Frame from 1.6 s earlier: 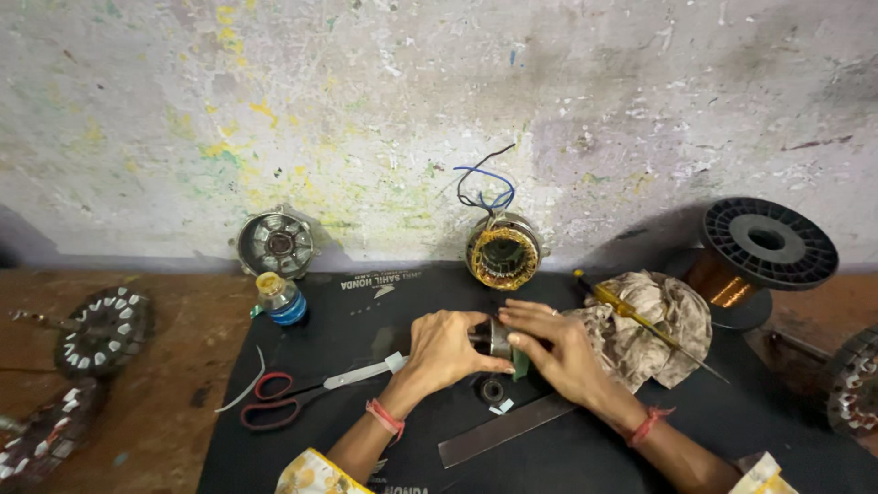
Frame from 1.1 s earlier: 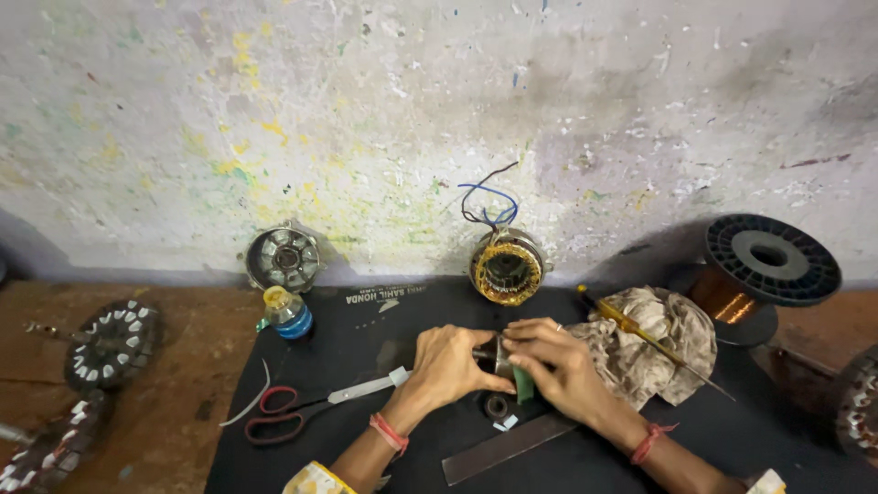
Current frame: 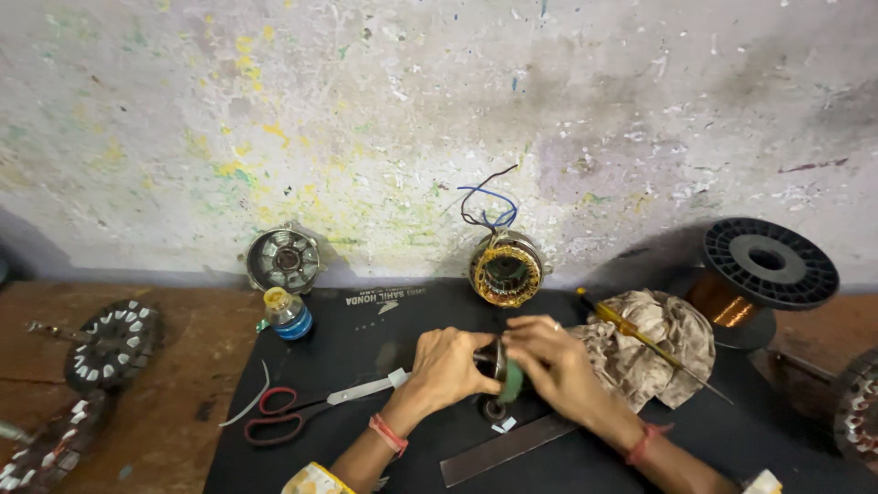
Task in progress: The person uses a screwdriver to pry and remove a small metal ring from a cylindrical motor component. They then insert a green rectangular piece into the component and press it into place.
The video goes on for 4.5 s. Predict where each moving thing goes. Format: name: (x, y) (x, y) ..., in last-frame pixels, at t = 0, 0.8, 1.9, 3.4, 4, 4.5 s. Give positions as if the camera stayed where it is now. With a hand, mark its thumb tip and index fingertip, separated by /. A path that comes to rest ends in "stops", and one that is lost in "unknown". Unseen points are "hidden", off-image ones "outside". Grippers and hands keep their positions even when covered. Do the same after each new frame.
green sandpaper strip: (512, 376) (511, 391) (542, 353) (514, 367) (498, 362) (499, 364)
right hand: (509, 352)/(506, 338) (501, 371)/(495, 358) (536, 330)/(521, 326) (509, 346)/(502, 339) (496, 356)/(492, 327) (497, 340)/(496, 332)

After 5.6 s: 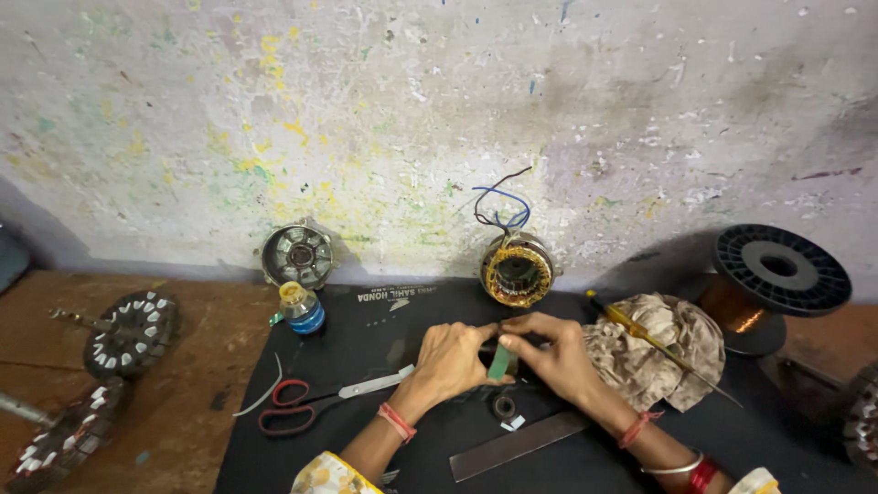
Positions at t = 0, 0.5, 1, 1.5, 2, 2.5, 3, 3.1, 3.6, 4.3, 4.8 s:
green sandpaper strip: (501, 360) (506, 361) (507, 354) (510, 352) (511, 352) (509, 352) (512, 352) stops
right hand: (507, 346)/(508, 332) (508, 343)/(507, 330) (502, 352)/(506, 329) (510, 370)/(510, 341) (505, 363)/(505, 335) (505, 349)/(501, 328) (512, 346)/(508, 327) (513, 346)/(508, 328) (505, 369)/(508, 332) (510, 347)/(513, 325) (511, 353)/(515, 329)

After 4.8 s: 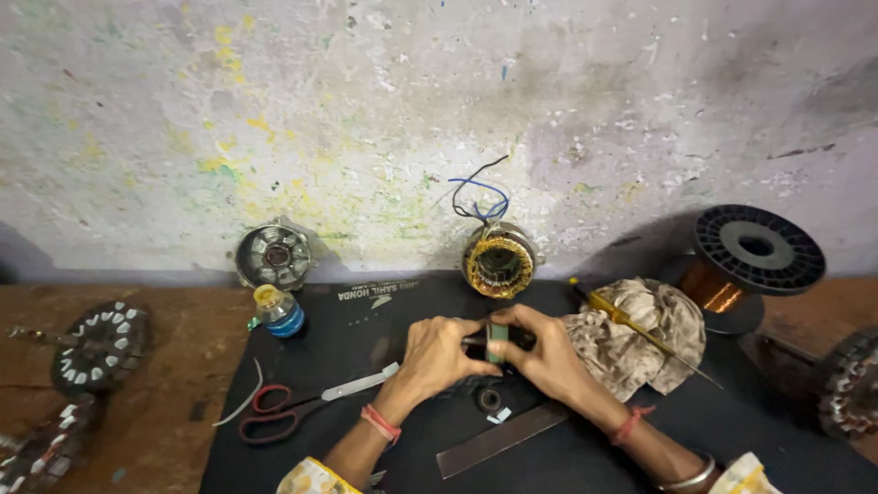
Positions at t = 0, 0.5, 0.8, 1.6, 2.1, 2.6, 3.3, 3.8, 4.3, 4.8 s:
green sandpaper strip: (498, 338) (514, 310) (516, 318) (502, 341) (503, 318) (511, 317) (498, 344) stops
right hand: (495, 344)/(499, 319) (500, 315)/(506, 318) (516, 301)/(502, 320) (499, 347)/(502, 316) (492, 328)/(498, 320) (509, 316)/(502, 317) (495, 351)/(497, 312) (498, 328)/(502, 316) (498, 352)/(500, 319) (492, 341)/(498, 317)

